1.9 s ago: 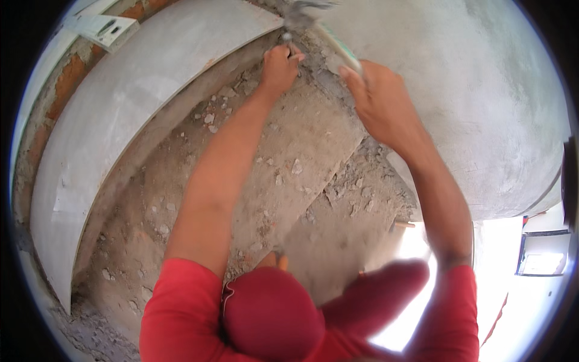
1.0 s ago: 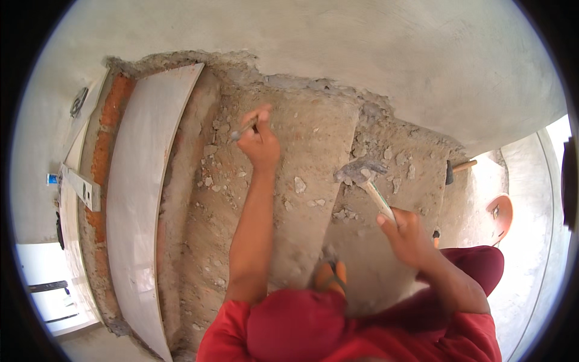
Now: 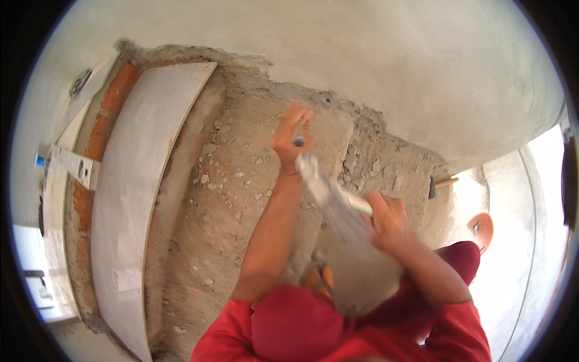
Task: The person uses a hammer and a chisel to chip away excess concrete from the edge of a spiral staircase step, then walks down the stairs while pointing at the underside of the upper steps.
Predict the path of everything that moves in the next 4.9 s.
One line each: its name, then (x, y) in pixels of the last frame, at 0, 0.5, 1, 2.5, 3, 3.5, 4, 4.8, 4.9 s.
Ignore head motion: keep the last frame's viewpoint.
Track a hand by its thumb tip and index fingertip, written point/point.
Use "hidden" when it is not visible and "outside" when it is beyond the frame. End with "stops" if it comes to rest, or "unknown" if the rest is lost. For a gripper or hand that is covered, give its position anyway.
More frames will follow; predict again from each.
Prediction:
claw hammer with wooden handle: (348, 201) (422, 167) (394, 155) (389, 138) (410, 155) (399, 130) (338, 69) outside (305, 68)
steel rod chisel: (299, 132) (327, 119) (331, 113) (334, 100) (330, 114) (259, 100) (282, 83) (284, 76) (286, 74)
left hand: (307, 117)/(305, 109) (320, 116)/(319, 103) (323, 111)/(321, 105) (322, 103)/(323, 97) (320, 115)/(322, 110) (274, 99)/(277, 99) (287, 87)/(288, 85) (294, 79)/(295, 80) (295, 79)/(296, 81)
right hand: (357, 207)/(366, 200) (390, 194)/(391, 191) (393, 172)/(392, 193) (380, 156)/(386, 172) (390, 168)/(396, 178) (393, 157)/(391, 170) (347, 118)/(357, 121) (321, 68)/(350, 90) (324, 81)/(354, 91)

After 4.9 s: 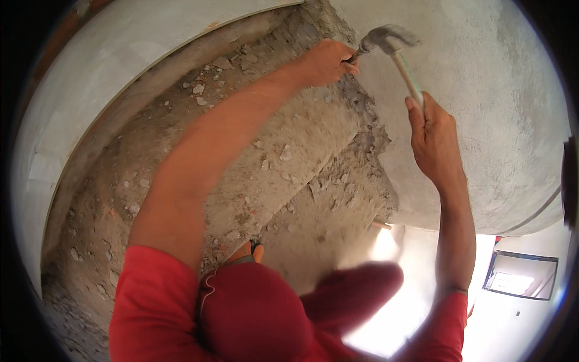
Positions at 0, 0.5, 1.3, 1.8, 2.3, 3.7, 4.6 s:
claw hammer with wooden handle: (407, 75) (474, 52) (498, 141) (464, 125) (445, 111) (376, 96) (365, 99)
steel rod chisel: (351, 58) (347, 56) (341, 46) (361, 59) (368, 69) (323, 74) (327, 77)
left hand: (355, 67)/(353, 69) (353, 66)/(349, 66) (344, 56)/(343, 57) (359, 68)/(356, 69) (362, 77)/(358, 76) (330, 79)/(331, 75) (332, 82)/(331, 75)
right hand: (418, 96)/(421, 116) (459, 89)/(448, 109) (482, 162)/(457, 171) (432, 143)/(414, 156) (429, 146)/(417, 150) (377, 132)/(387, 132) (372, 127)/(383, 135)

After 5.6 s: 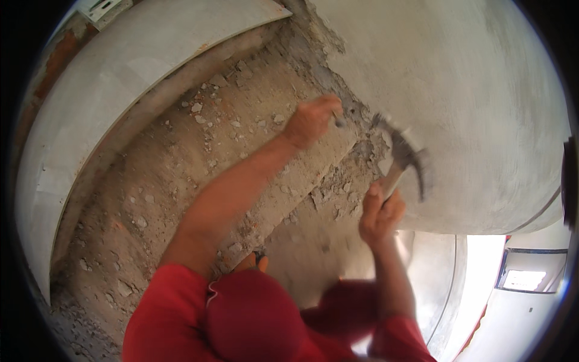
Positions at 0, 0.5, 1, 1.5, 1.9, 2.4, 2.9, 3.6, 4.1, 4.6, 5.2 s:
claw hammer with wooden handle: (393, 176) (369, 185) (394, 230) (384, 201) (410, 252) (380, 182) (385, 186) (393, 175) (368, 221) (324, 203) (275, 182)
steel rod chisel: (336, 115) (345, 125) (343, 129) (344, 130) (350, 126) (349, 127) (351, 126) (351, 123) (273, 69) (273, 92) (283, 98)
left hand: (329, 110)/(338, 106) (335, 118)/(343, 111) (332, 120)/(341, 114) (336, 119)/(338, 120) (336, 118)/(343, 116) (334, 115)/(343, 112) (337, 117)/(347, 112) (335, 119)/(344, 114) (286, 67)/(284, 69) (294, 85)/(293, 84) (300, 95)/(299, 92)
right hand: (372, 184)/(368, 188) (353, 195)/(349, 199) (361, 205)/(359, 205) (355, 199)/(351, 203) (365, 212)/(357, 220) (362, 189)/(355, 201) (361, 186)/(356, 197) (371, 186)/(367, 202) (361, 232)/(358, 239) (337, 219)/(349, 211) (309, 187)/(320, 188)

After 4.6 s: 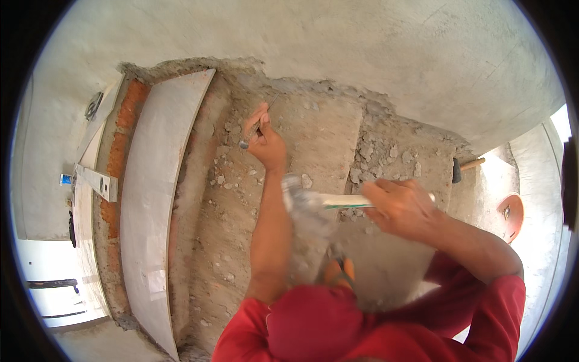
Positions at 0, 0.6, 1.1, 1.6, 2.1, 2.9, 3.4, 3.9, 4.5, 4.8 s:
claw hammer with wooden handle: (339, 201) (274, 213) (303, 167) (325, 205) (384, 191) (355, 153) (389, 155) (399, 175) (209, 142) (189, 150)
steel rod chisel: (254, 132) (266, 129) (274, 127) (283, 124) (310, 125) (304, 119) (310, 114) (235, 127) (247, 118) (242, 110)
left hand: (263, 115)/(265, 112) (276, 116)/(275, 113) (281, 117)/(281, 111) (290, 112)/(289, 105) (300, 116)/(301, 107) (297, 115)/(295, 104) (301, 110)/(300, 100) (241, 117)/(245, 116) (253, 109)/(255, 107) (248, 104)/(250, 106)
right hand: (364, 207)/(371, 194) (310, 197)/(319, 194) (331, 172)/(340, 173) (338, 176)/(347, 174) (363, 182)/(369, 179) (361, 162)/(359, 151) (371, 166)/(369, 156) (393, 189)/(403, 189) (230, 137)/(239, 117) (207, 147)/(210, 125)

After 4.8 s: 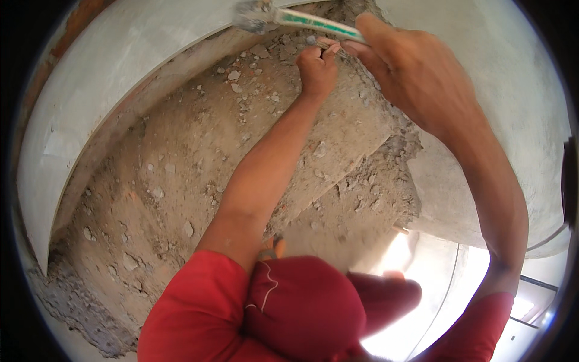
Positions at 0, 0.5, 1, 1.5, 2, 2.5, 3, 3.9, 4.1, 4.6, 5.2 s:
claw hammer with wooden handle: (318, 24) (333, 35) (346, 33) (401, 77) (408, 203) (385, 213) (325, 132) (302, 89) (321, 81) (280, 110) (316, 81)
steel rod chisel: (324, 43) (326, 45) (334, 43) (350, 83) (329, 101) (313, 33) (307, 42) (305, 45) (307, 46) (310, 41) (320, 38)
left hand: (337, 46)/(334, 48) (334, 45)/(336, 49) (343, 48)/(341, 50) (351, 83)/(349, 78) (348, 102)/(349, 99) (325, 30)/(327, 31) (327, 40)/(326, 37) (325, 40)/(324, 38) (325, 41)/(324, 40) (329, 41)/(328, 39) (338, 40)/(334, 42)
right hand: (352, 49)/(375, 42) (357, 46)/(378, 46) (364, 56)/(378, 52) (407, 99)/(416, 116) (396, 212)/(391, 229) (377, 222)/(374, 234) (344, 157)/(359, 152) (335, 115)/(344, 116) (341, 115)/(346, 114) (338, 118)/(344, 117) (350, 103)/(355, 98)

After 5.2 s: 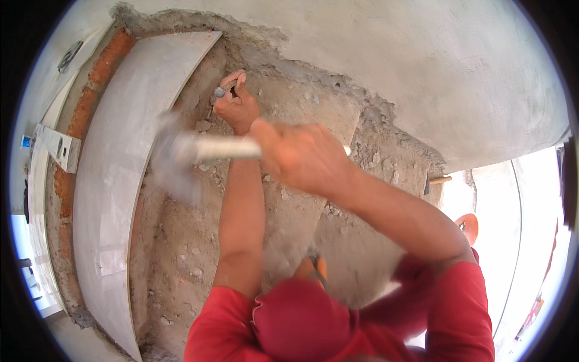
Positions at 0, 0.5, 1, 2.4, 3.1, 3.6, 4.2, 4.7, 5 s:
claw hammer with wooden handle: (226, 148) (202, 141) (256, 94) (359, 237) (368, 243) (375, 246) (424, 206) (463, 188) (434, 224)
steel rod chisel: (229, 86) (224, 85) (236, 70) hidden (393, 206) (358, 166) (402, 166) (401, 149) (396, 155)
left hand: (242, 76)/(243, 79) (237, 75)/(241, 82) (243, 65)/(244, 67) (266, 143)/(275, 117) (396, 194)/(386, 176) (373, 163)/(369, 158) (404, 160)/(393, 156) (412, 141)/(394, 142) (408, 144)/(388, 146)
right hand: (267, 140)/(269, 131) (259, 142)/(264, 131) (283, 123)/(293, 125) (377, 247)/(382, 243) (386, 254)/(390, 250) (389, 260)/(393, 257) (417, 222)/(421, 232) (455, 198)/(437, 210) (412, 220)/(404, 219)

